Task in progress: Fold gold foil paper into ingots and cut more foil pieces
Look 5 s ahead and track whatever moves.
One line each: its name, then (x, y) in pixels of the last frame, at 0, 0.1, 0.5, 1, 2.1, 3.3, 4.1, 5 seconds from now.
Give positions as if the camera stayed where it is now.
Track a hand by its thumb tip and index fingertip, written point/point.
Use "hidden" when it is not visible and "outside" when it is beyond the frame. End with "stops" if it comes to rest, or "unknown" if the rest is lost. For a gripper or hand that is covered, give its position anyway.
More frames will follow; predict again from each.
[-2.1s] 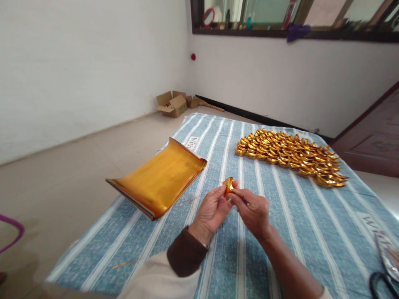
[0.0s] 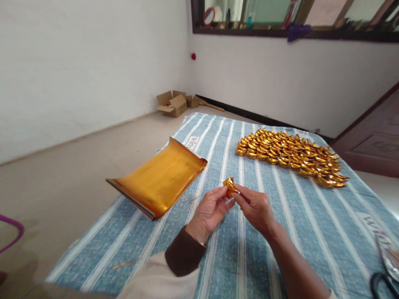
small folded gold foil ingot: (230, 186) (230, 186) (229, 187) (229, 187) (229, 187) (233, 192) (237, 199) (226, 185)
left hand: (228, 188)/(229, 186) (228, 188)/(230, 187) (228, 190)/(232, 185) (228, 190)/(232, 185) (229, 190)/(232, 186) (231, 192)/(235, 189) (236, 198)/(238, 198) (226, 186)/(226, 186)
right hand: (234, 194)/(227, 189) (234, 194)/(227, 189) (234, 195)/(228, 195) (234, 195)/(231, 202) (233, 195)/(229, 198) (243, 187)/(243, 182) (242, 190)/(240, 195) (235, 191)/(230, 189)

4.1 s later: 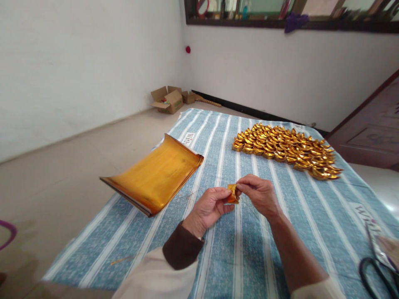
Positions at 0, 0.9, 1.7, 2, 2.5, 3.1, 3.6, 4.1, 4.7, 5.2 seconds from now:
small folded gold foil ingot: (233, 194) (222, 180) (222, 181) (222, 181) (223, 182) (232, 190) stops
left hand: (232, 193)/(234, 193) (222, 182)/(222, 181) (223, 183)/(224, 183) (224, 183)/(224, 183) (224, 184)/(224, 184) (229, 188)/(233, 188) (231, 190)/(234, 191) (229, 187)/(234, 188) stops
right hand: (237, 185)/(236, 190) (231, 186)/(226, 184) (231, 187)/(226, 193) (232, 187)/(227, 193) (231, 187)/(227, 193) (238, 182)/(235, 182) stops

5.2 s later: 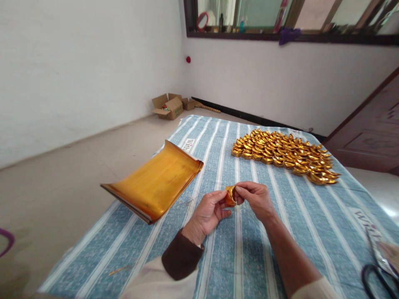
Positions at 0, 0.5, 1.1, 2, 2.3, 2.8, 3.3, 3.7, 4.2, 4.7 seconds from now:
small folded gold foil ingot: (231, 196) (231, 195) (231, 195) (220, 187) (222, 186) (222, 186) (223, 183) (233, 173) (240, 172) (239, 172)
left hand: (228, 191)/(232, 193) (227, 191)/(232, 193) (227, 191)/(232, 192) (220, 186)/(221, 186) (221, 187)/(223, 187) (218, 187)/(221, 185) (219, 185)/(221, 182) (230, 177)/(231, 173) (239, 176)/(240, 174) (239, 176)/(240, 175)
right hand: (236, 188)/(233, 189) (235, 188)/(233, 189) (236, 187)/(233, 189) (226, 191)/(226, 192) (227, 189)/(227, 194) (230, 192)/(228, 198) (232, 184)/(230, 185) (237, 178)/(234, 177) (245, 174)/(242, 175) (245, 174)/(242, 176)

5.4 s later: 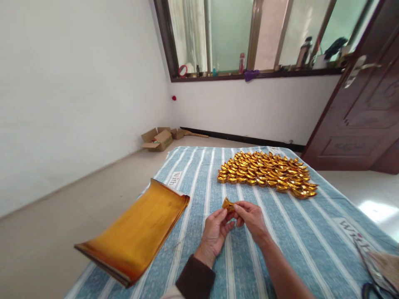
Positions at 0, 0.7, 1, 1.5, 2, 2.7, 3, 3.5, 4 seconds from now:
small folded gold foil ingot: (228, 205) (237, 201) (236, 201) (222, 187) (219, 184) (220, 183) stops
right hand: (234, 205)/(232, 207) (239, 202)/(240, 203) (237, 203)/(238, 203) (223, 188)/(223, 188) (221, 185)/(220, 186) (223, 186)/(222, 182) (224, 185)/(222, 182) (223, 186)/(221, 182) (222, 186)/(219, 184)

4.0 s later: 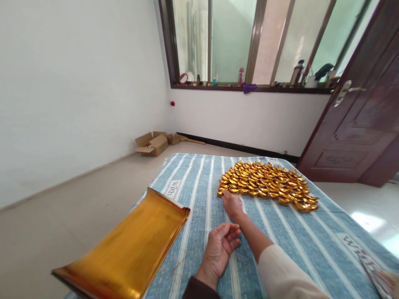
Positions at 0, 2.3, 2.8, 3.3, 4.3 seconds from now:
gold foil sheet with white back: (131, 247) (131, 247) (131, 247) (131, 247) (138, 253)
right hand: (225, 197)/(221, 195) (243, 251)/(237, 250) (245, 250)/(240, 247) (244, 247)/(242, 248) (243, 245)/(241, 245)

